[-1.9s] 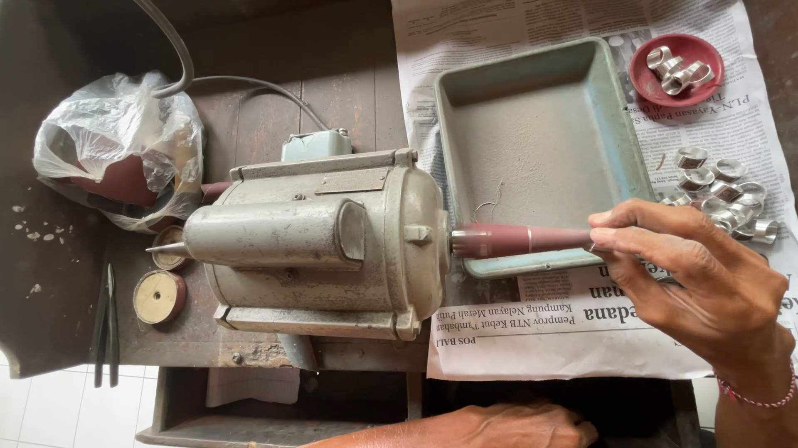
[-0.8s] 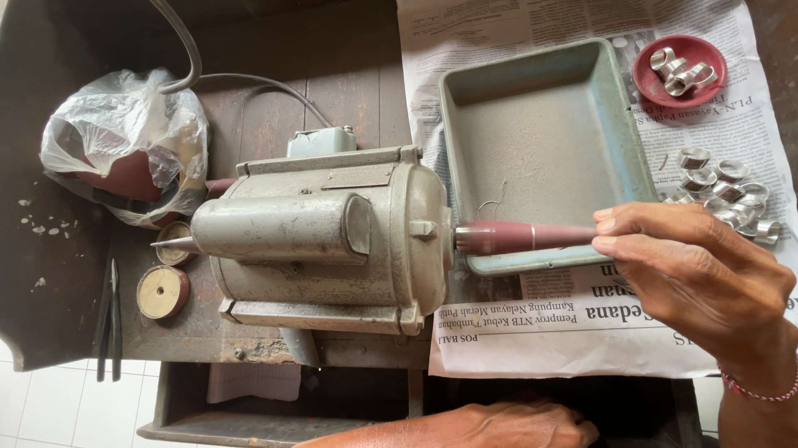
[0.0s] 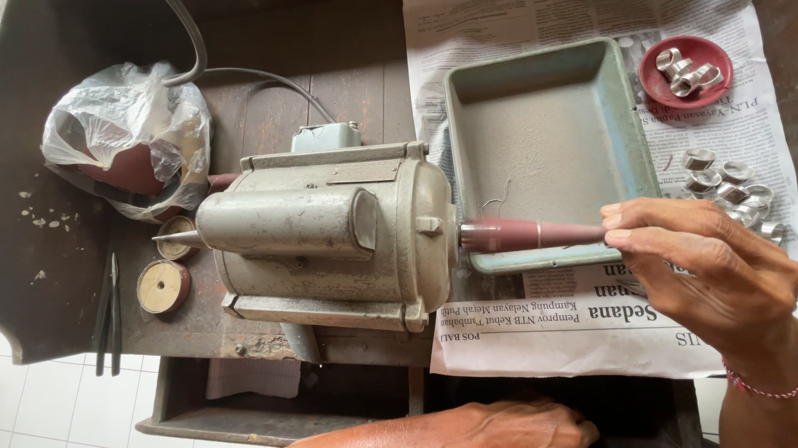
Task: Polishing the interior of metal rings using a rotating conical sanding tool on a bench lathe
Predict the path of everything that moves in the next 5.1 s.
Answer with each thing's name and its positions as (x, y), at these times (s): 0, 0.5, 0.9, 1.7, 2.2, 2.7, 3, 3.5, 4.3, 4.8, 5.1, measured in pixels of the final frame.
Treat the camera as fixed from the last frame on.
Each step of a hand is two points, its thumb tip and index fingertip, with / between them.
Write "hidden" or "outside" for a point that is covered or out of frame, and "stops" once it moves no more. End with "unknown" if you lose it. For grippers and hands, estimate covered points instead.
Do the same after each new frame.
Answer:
silver ring: (611, 243) (613, 244) (624, 245) (595, 238) (591, 236) (586, 236) (587, 235) (608, 239) (620, 247) (677, 269) (620, 309)
left hand: outside outside outside outside outside outside outside (627, 446)/(639, 411) (628, 308)/(618, 277) (639, 327)/(626, 279) (627, 334)/(622, 288)
right hand: (614, 234)/(617, 234) (619, 253)/(628, 234) (621, 254)/(638, 232) (592, 252)/(608, 220) (588, 255)/(600, 218) (581, 255)/(591, 215) (582, 252)/(587, 217) (605, 246)/(595, 228) (625, 261)/(637, 234) (672, 279)/(709, 262) (631, 324)/(634, 302)

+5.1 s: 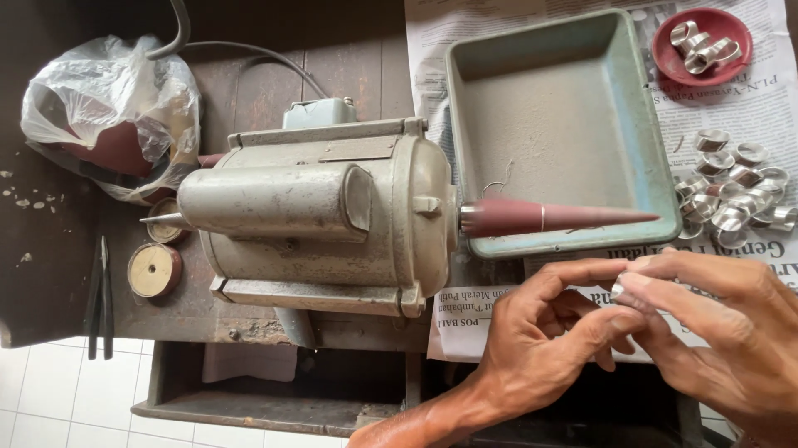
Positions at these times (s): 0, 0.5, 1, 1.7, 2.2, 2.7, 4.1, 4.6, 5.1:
silver ring: (622, 291) (597, 308) (597, 314) (598, 304) (653, 292) (662, 229) (619, 224) (618, 223) (610, 228)
left hand: (629, 317)/(625, 269) (596, 337)/(603, 283) (598, 343)/(601, 289) (606, 329)/(586, 286) (589, 306)/(584, 291) (603, 315)/(608, 307) (578, 286)/(601, 230) stops
right hand: (634, 306)/(638, 283) (612, 319)/(623, 294) (613, 330)/(605, 302) (606, 316)/(605, 289) (642, 302)/(672, 269) (654, 249)/(669, 210) (607, 243)/(627, 213) (605, 239)/(625, 211) (601, 234)/(629, 223)

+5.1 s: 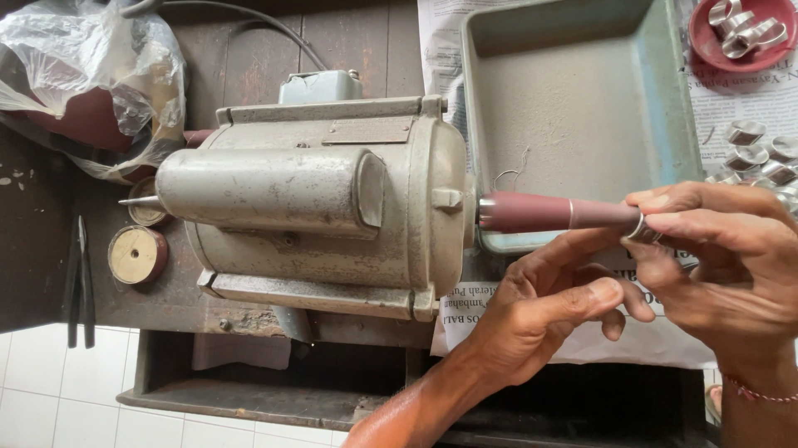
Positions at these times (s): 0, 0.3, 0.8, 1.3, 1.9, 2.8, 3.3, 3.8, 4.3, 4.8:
silver ring: (642, 227) (647, 224) (652, 226) (656, 228) (652, 227) (652, 229) (659, 224) (656, 224) (667, 220) (725, 223)
left hand: (609, 292)/(638, 224) (612, 297)/(637, 228) (610, 305)/(638, 229) (617, 305)/(642, 229) (616, 309)/(644, 230) (621, 308)/(647, 229) (618, 312)/(648, 231) (606, 300)/(643, 218) (610, 299)/(646, 238) (623, 308)/(646, 285)
right hand: (630, 233)/(665, 222) (634, 236)/(664, 215) (643, 231)/(667, 214) (648, 235)/(692, 227) (641, 234)/(677, 226) (642, 234)/(671, 215) (649, 241)/(659, 233) (643, 240)/(660, 223) (657, 238)/(687, 208) (716, 241)/(750, 208)

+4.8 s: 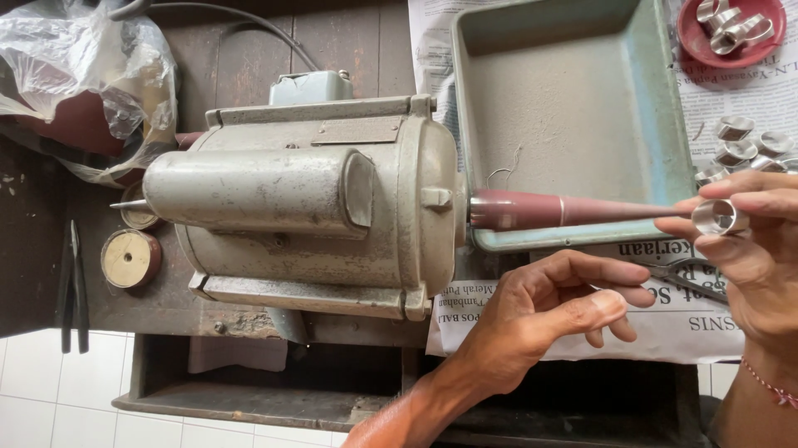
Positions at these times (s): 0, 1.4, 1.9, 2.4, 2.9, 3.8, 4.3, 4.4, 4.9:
silver ring: (718, 218) (717, 247) (677, 273) (635, 288) (663, 276) (659, 223) stops
left hand: (618, 304)/(640, 281) (620, 299)/(631, 275) (627, 313)/(629, 267) (626, 327)/(636, 295) (614, 297)/(616, 279) (615, 320)/(626, 317) (621, 335)/(635, 327) (622, 335)/(636, 329) (625, 338)/(639, 333)
right hand: (709, 236)/(743, 202) (715, 285)/(691, 256) (674, 290)/(714, 261) (639, 307)/(651, 276) (654, 296)/(666, 267) (651, 242)/(680, 206) (656, 236)/(676, 204) (656, 236)/(678, 205) (646, 229)/(683, 207)

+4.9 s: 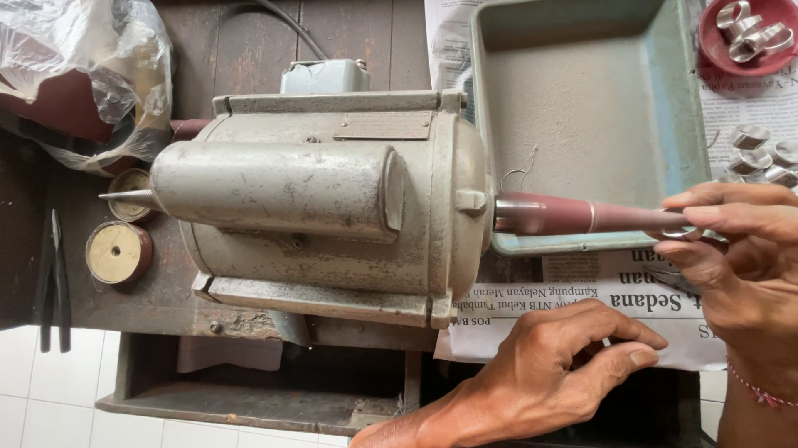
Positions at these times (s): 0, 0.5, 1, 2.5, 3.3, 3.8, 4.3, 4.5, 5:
silver ring: (680, 229) (681, 224) (687, 217) (687, 217) (697, 217) (689, 217) (680, 215) (683, 216) (690, 220)
right hand: (664, 237)/(704, 217) (657, 237)/(701, 217) (660, 238)/(710, 228) (668, 227)/(698, 228) (674, 232)/(695, 225) (671, 232)/(709, 214) (666, 221)/(689, 210) (667, 219)/(689, 225) (667, 221)/(695, 217)

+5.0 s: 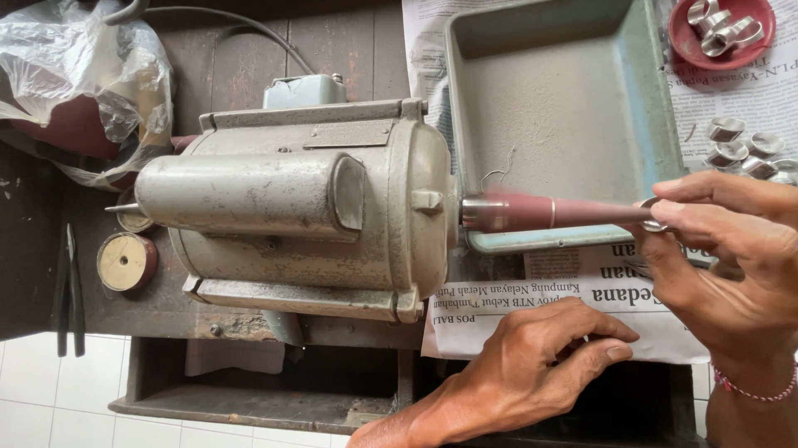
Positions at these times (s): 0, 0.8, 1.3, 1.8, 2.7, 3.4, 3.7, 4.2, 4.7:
silver ring: (656, 214) (644, 212) (640, 211) (639, 209) (645, 211) (685, 221) (683, 212) (685, 218) (667, 220)
left hand: (620, 344)/(631, 338) (627, 356)/(633, 344) (624, 356)/(631, 344) (625, 356)/(632, 345) (626, 359)/(630, 346) stops
right hand: (635, 215)/(660, 210) (626, 221)/(657, 220) (624, 223)/(659, 217) (623, 214)/(646, 208) (633, 208)/(642, 208) (656, 237)/(685, 197) (681, 217)/(693, 197) (668, 244)/(693, 205) (647, 236)/(669, 209)

